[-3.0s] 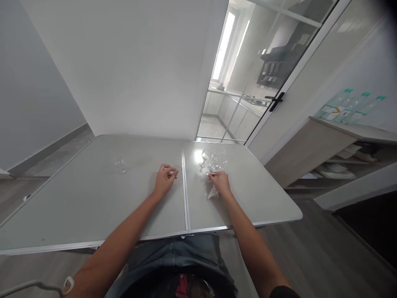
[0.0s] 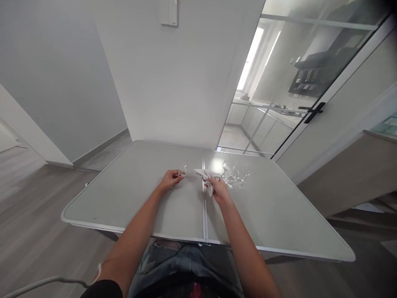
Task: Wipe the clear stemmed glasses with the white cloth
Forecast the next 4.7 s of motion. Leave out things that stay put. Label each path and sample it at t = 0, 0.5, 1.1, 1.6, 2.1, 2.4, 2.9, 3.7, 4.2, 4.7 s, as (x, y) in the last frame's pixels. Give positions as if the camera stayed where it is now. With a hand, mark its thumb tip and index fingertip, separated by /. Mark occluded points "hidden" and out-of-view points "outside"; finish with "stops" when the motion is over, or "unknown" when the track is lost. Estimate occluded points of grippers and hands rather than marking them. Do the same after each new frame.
white cloth: (207, 181) (201, 174) (197, 176) (197, 180) (200, 179) (202, 179) (198, 182) (200, 176) (202, 179) (203, 178)
clear stemmed glass: (182, 171) (192, 176) (191, 176) (194, 181) (193, 177) (195, 180) (194, 183) (196, 177) (199, 181) (199, 178)
left hand: (183, 176)/(184, 174) (187, 181)/(186, 176) (186, 181)/(187, 174) (189, 186)/(190, 178) (186, 177)/(190, 172) (193, 186)/(195, 178) (195, 186)/(188, 188) (194, 181)/(191, 185) (199, 185)/(196, 185) (198, 182)/(195, 186)
right hand: (207, 176)/(209, 176) (205, 173)/(205, 173) (197, 179)/(200, 168) (205, 173)/(198, 167) unknown

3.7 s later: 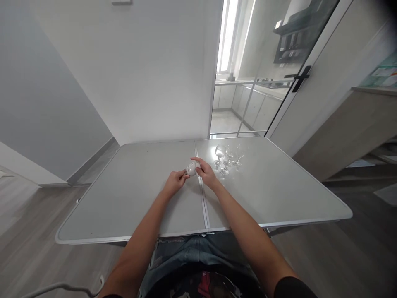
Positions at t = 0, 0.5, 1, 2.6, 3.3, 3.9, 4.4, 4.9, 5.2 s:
white cloth: (192, 169) (196, 172) (196, 170) (193, 164) (195, 171) (198, 165) (200, 168) (184, 170) (197, 171)
clear stemmed glass: (190, 171) (194, 174) (194, 171) (194, 173) (193, 178) (193, 171) (194, 170) (189, 174) (195, 172)
right hand: (195, 167)/(192, 159) (198, 164)/(193, 160) (201, 163)/(195, 162) (205, 158)/(194, 161) (197, 171)/(196, 169) (201, 166)/(199, 164) (204, 161)/(198, 162) (191, 172)/(186, 174) (200, 162)/(198, 166)

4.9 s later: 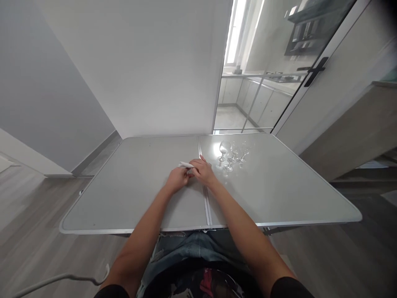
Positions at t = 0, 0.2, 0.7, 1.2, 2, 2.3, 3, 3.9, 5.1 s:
white cloth: (186, 166) (200, 167) (184, 158) (206, 169) (192, 167) (192, 169) (189, 176) (192, 177) (195, 177)
clear stemmed glass: (192, 171) (198, 169) (198, 167) (198, 166) (187, 162) (188, 163) (181, 162) (184, 162) (185, 163)
left hand: (192, 176)/(189, 178) (195, 173)/(195, 172) (190, 168)/(188, 175) (196, 172)/(196, 171) (182, 161)/(197, 164) (187, 161)/(196, 168) (183, 161)/(181, 154) (182, 161)/(184, 156) (186, 165)/(188, 157)
right hand: (194, 168)/(188, 169) (203, 159)/(201, 162) (191, 169)/(183, 161) (209, 156)/(204, 158) (192, 168)/(189, 162) (194, 167)/(194, 167) (185, 171)/(186, 169) (189, 169)/(189, 172) (190, 173)/(190, 171)

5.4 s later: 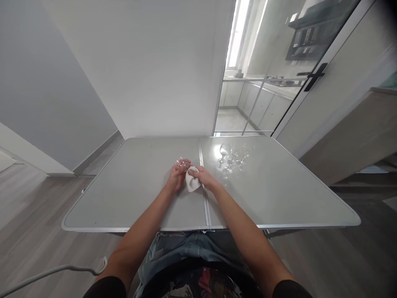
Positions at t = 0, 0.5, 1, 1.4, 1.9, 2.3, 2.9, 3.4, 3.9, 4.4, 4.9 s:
white cloth: (192, 180) (192, 179) (191, 179) (190, 178) (197, 170) (204, 169) (196, 169) (196, 162) (196, 163) (194, 168) (193, 172)
left hand: (184, 167)/(187, 161) (183, 168)/(185, 160) (184, 166)/(184, 160) (188, 167)/(185, 159) (189, 167)/(186, 159) (186, 165)/(176, 158) (194, 170)/(190, 167) (193, 168)/(190, 167) (192, 167)/(189, 167) (191, 166)/(188, 166) (189, 165)/(186, 165)
right hand: (188, 171)/(188, 174) (188, 172)/(188, 176) (187, 171)/(188, 174) (187, 171)/(187, 169) (198, 160)/(194, 165) (210, 161)/(212, 161) (200, 160)/(199, 161) (204, 159)/(201, 158) (203, 159)/(199, 160) (201, 160)/(197, 162) (199, 161)/(196, 164)

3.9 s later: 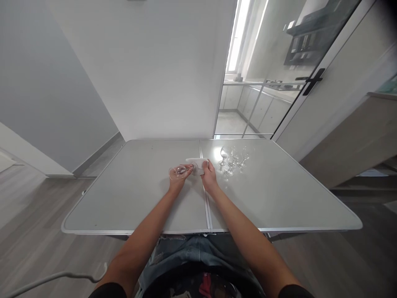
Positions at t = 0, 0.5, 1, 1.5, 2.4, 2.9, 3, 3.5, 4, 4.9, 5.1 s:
white cloth: (197, 166) (195, 170) (194, 174) (197, 172) (197, 170) (194, 177) (193, 178) (195, 169) (200, 183) (251, 188) (247, 185)
clear stemmed glass: (182, 171) (183, 172) (178, 170) (178, 170) (179, 170) (181, 170) (180, 169) (178, 167) (180, 168) (250, 165) (245, 165)
left hand: (193, 169)/(190, 169) (192, 168)/(189, 168) (190, 167)/(187, 167) (190, 167)/(188, 168) (192, 169)/(189, 169) (193, 169)/(190, 169) (191, 168)/(188, 168) (190, 168)/(187, 169) (190, 168)/(189, 169) (203, 178)/(202, 183) (203, 177)/(201, 184)

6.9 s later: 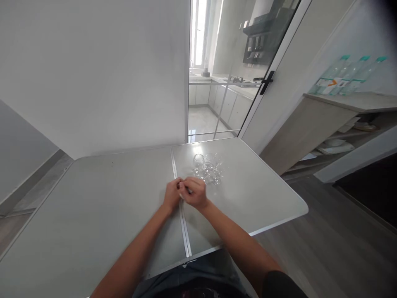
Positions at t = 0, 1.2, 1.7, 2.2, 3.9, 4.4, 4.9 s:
white cloth: (188, 192) (220, 197) (211, 201) (148, 203) hidden (146, 215) (142, 216)
clear stemmed glass: (215, 173) (218, 172) (212, 179) (139, 177) stops
clear stemmed glass: hidden (143, 173) (119, 176) (114, 179) (118, 182) stops
clear stemmed glass: hidden hidden hidden hidden (171, 183) (108, 199) (110, 194)
left hand: (184, 186)/(184, 187) (148, 178)/(149, 177) (125, 180)/(126, 180) (119, 184)/(120, 183) (174, 189)/(175, 186) (113, 200)/(116, 198) (116, 198)/(118, 196)
right hand: (183, 184)/(184, 192) (213, 179)/(215, 177) (202, 181)/(203, 180) (136, 184)/(137, 184) unknown

